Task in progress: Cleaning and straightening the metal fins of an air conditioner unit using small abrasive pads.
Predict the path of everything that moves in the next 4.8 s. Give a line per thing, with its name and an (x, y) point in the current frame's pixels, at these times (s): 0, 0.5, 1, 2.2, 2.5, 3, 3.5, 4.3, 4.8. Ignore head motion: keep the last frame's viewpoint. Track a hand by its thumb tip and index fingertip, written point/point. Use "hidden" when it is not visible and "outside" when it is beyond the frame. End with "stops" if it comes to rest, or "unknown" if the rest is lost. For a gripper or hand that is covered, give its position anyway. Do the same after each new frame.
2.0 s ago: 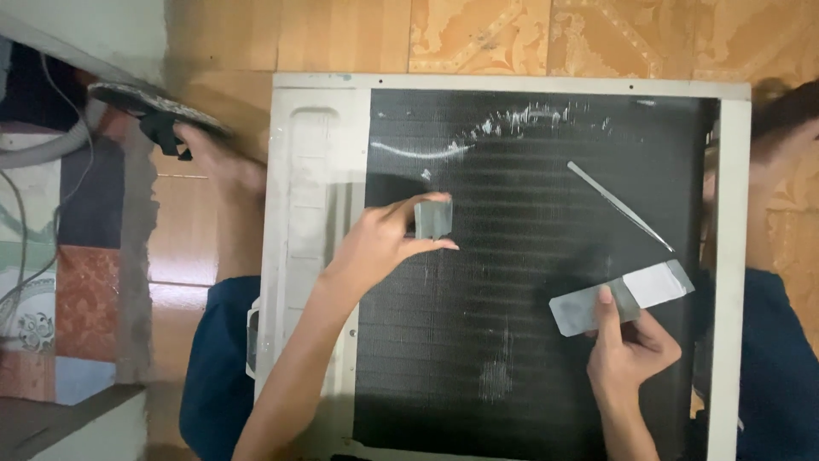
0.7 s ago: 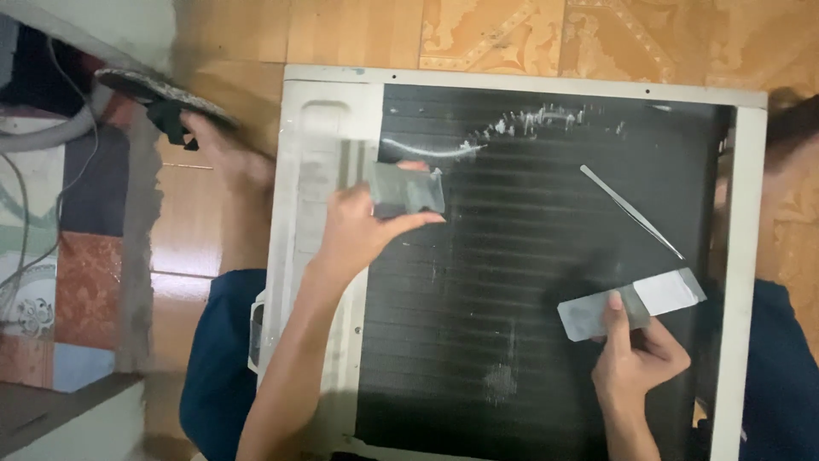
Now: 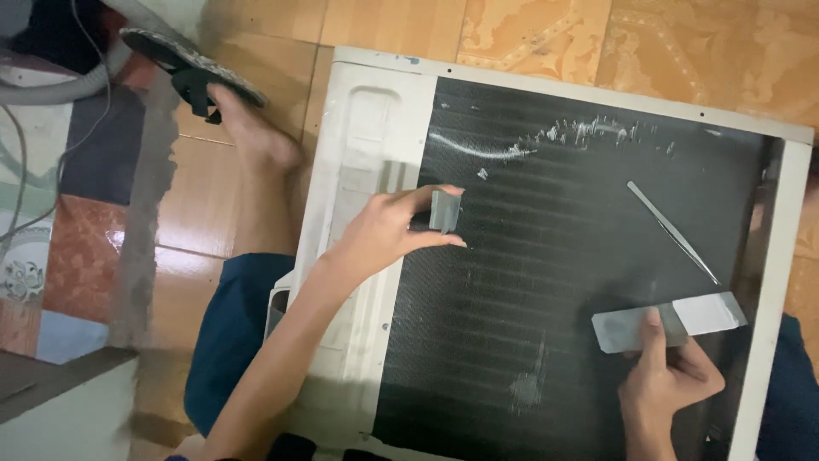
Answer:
small grey metal plate: (445, 211) (439, 204) (437, 201) (468, 195) (464, 211) (440, 207) (442, 199) (441, 185) (438, 199)
left hand: (458, 246)/(459, 191) (453, 244)/(454, 189) (451, 239)/(439, 212) (477, 234)/(470, 181) (472, 244)/(469, 190) (455, 241)/(451, 186) (457, 236)/(454, 186) (457, 224)/(448, 203) (452, 235)/(451, 183)
right hand: (655, 318)/(648, 324) (660, 317)/(650, 332) (659, 318)/(650, 336) (657, 324)/(648, 334) (654, 323)/(645, 339) (656, 325)/(649, 338) (653, 325)/(646, 337) (656, 325)/(647, 343) (657, 326)/(647, 346)

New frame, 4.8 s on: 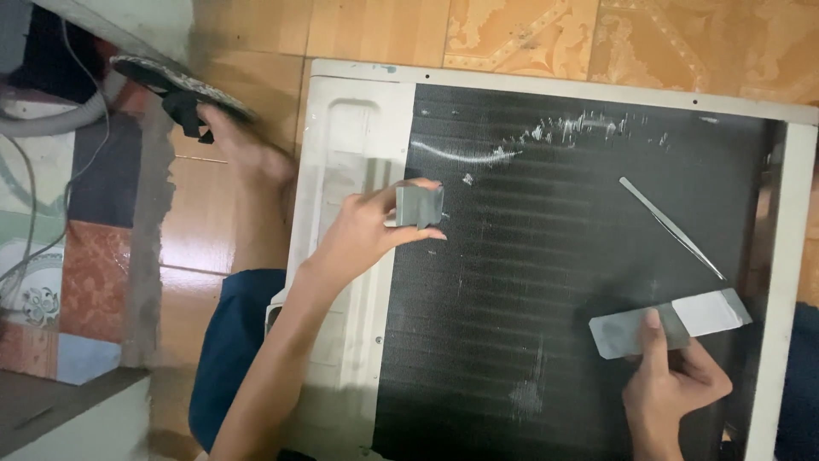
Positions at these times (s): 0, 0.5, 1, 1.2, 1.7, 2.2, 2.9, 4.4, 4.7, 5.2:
small grey metal plate: (420, 206) (421, 207) (435, 199) (442, 208) (425, 207) (439, 194) (448, 216) (445, 200) (408, 191) (414, 195)
left hand: (436, 241)/(432, 190) (439, 238)/(429, 186) (447, 240)/(443, 189) (451, 244)/(444, 189) (442, 238)/(434, 183) (451, 231)/(445, 177) (455, 249)/(446, 197) (449, 234)/(437, 179) (426, 225)/(418, 173) (432, 230)/(427, 177)
right hand: (654, 318)/(645, 340) (652, 318)/(643, 334) (651, 315)/(645, 330) (654, 315)/(649, 324) (655, 317)/(651, 324) (657, 318)/(651, 323) (656, 317)/(650, 327) (657, 314)/(654, 317) (657, 312)/(650, 326) (653, 310)/(645, 319)

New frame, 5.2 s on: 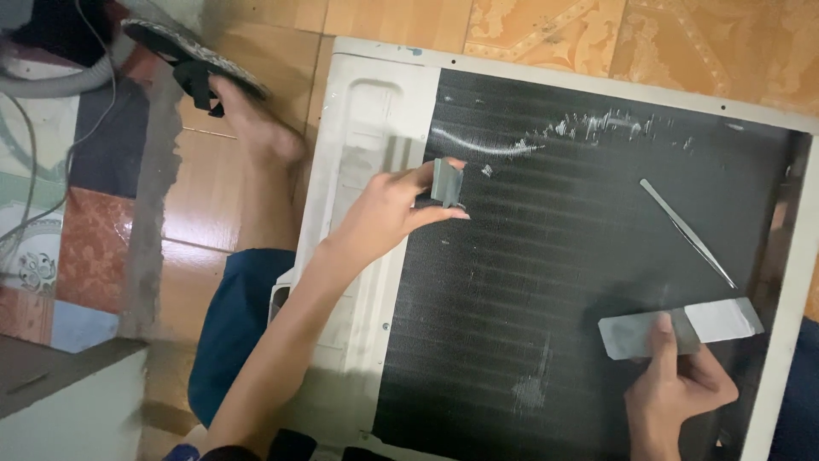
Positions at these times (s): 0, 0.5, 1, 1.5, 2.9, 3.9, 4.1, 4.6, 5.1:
small grey metal plate: (447, 183) (467, 200) (472, 185) (457, 281) (406, 452) (451, 346) (475, 352) stops
grey metal plate with white end: (681, 328) (680, 329) (677, 330) (673, 329) (666, 325) (607, 354) stops
left hand: (462, 220)/(462, 165) (471, 230)/(467, 176) (474, 221)/(465, 168) (459, 310)/(454, 255) outside/(408, 421) (432, 353)/(460, 329) (456, 374)/(475, 344) (585, 451)/(578, 358) (584, 447)/(576, 355)
right hand: (666, 322)/(657, 331) (665, 321)/(657, 334) (662, 323)/(657, 337) (662, 324)/(654, 335) (651, 320)/(640, 337) (673, 407)/(693, 400) (655, 403)/(717, 384) (620, 379)/(696, 345) (617, 372)/(675, 336)

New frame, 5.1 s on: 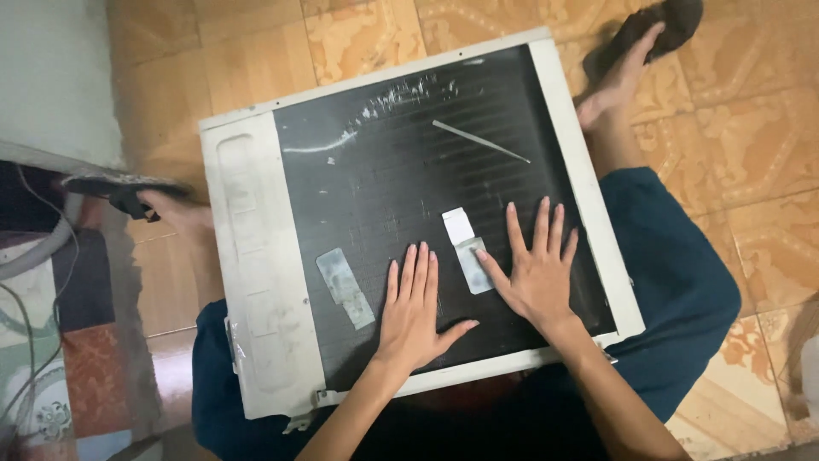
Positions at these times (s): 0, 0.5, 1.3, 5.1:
left hand: (476, 324)/(436, 256) (484, 328)/(442, 257) (487, 336)/(444, 260) (425, 263)/(426, 245)
right hand: (479, 255)/(510, 206) (628, 299)/(651, 263) (722, 31)/(662, 60) (451, 244)/(435, 231)

